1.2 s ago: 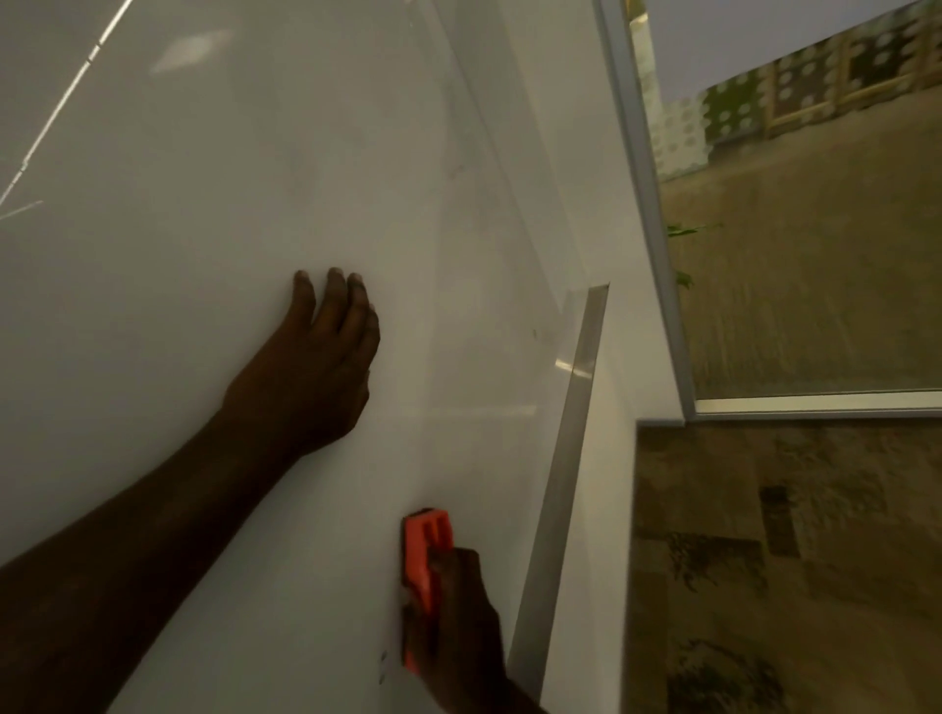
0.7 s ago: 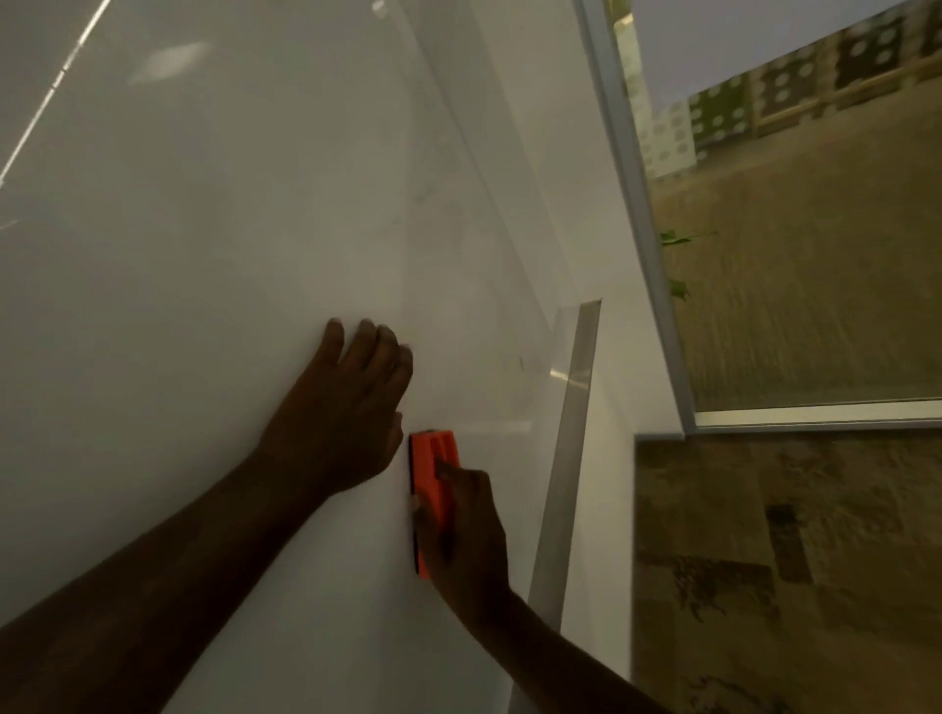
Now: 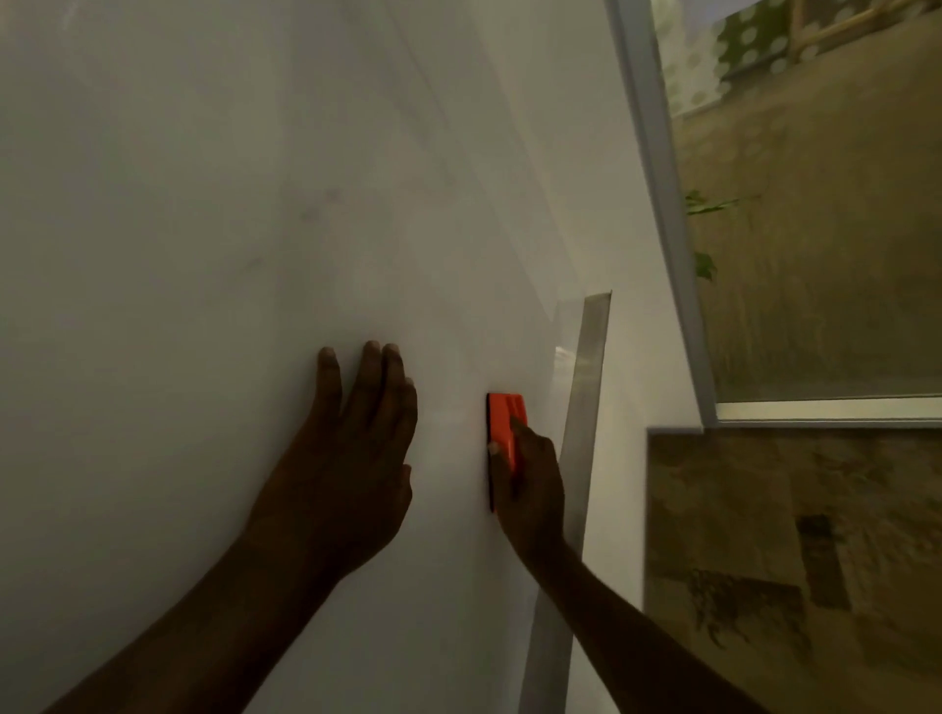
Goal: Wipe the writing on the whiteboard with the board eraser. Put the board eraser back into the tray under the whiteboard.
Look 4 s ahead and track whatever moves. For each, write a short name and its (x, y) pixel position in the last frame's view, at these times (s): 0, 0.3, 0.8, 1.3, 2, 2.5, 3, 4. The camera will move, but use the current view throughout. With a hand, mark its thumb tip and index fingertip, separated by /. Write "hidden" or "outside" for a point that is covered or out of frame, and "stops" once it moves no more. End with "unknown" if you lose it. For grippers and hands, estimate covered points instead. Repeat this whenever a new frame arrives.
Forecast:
orange board eraser: (505, 446) (515, 437) (474, 516) outside outside outside outside outside
left hand: (410, 453)/(402, 360) (408, 449)/(401, 361) (308, 639)/(294, 547) outside outside outside outside outside
right hand: (495, 443)/(511, 422) (508, 416)/(534, 406) (458, 507)/(493, 482) outside outside outside outside outside

